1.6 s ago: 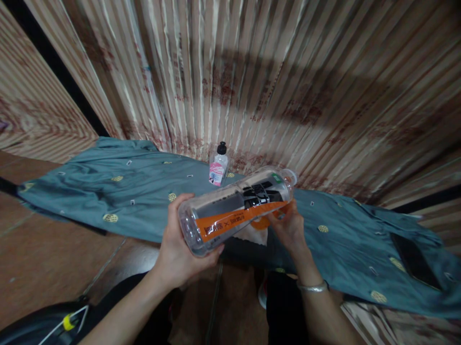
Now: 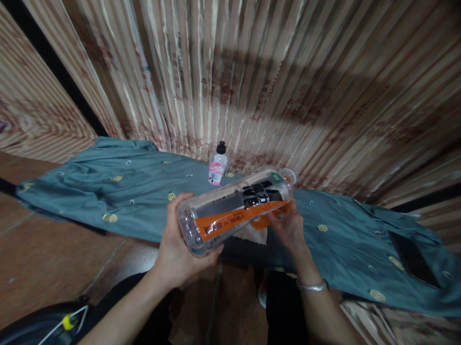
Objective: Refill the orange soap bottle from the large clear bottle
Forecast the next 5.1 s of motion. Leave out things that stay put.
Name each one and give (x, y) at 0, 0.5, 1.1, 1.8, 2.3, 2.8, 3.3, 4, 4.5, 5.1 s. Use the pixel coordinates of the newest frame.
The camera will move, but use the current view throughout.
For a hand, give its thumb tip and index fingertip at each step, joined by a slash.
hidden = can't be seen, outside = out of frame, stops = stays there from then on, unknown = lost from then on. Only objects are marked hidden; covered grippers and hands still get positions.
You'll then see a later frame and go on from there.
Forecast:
left hand: (217, 239)/(193, 196) (217, 240)/(192, 196) (216, 239)/(189, 197) (217, 238)/(191, 195) (215, 238)/(192, 196) (215, 238)/(191, 196) (216, 236)/(193, 195) (216, 236)/(193, 193) (216, 236)/(193, 190) (216, 235)/(190, 186)

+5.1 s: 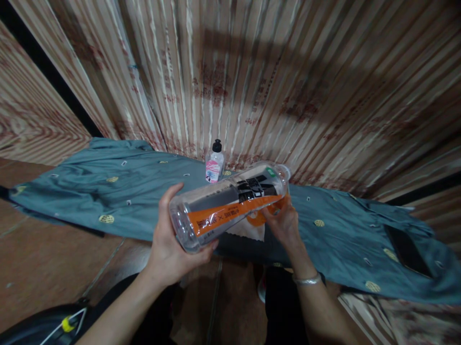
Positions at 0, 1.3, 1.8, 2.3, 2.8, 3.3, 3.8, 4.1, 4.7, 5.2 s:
left hand: (212, 232)/(184, 184) (212, 233)/(185, 187) (211, 232)/(186, 186) (211, 233)/(185, 186) (212, 232)/(187, 186) (211, 233)/(186, 188) (214, 235)/(185, 191) stops

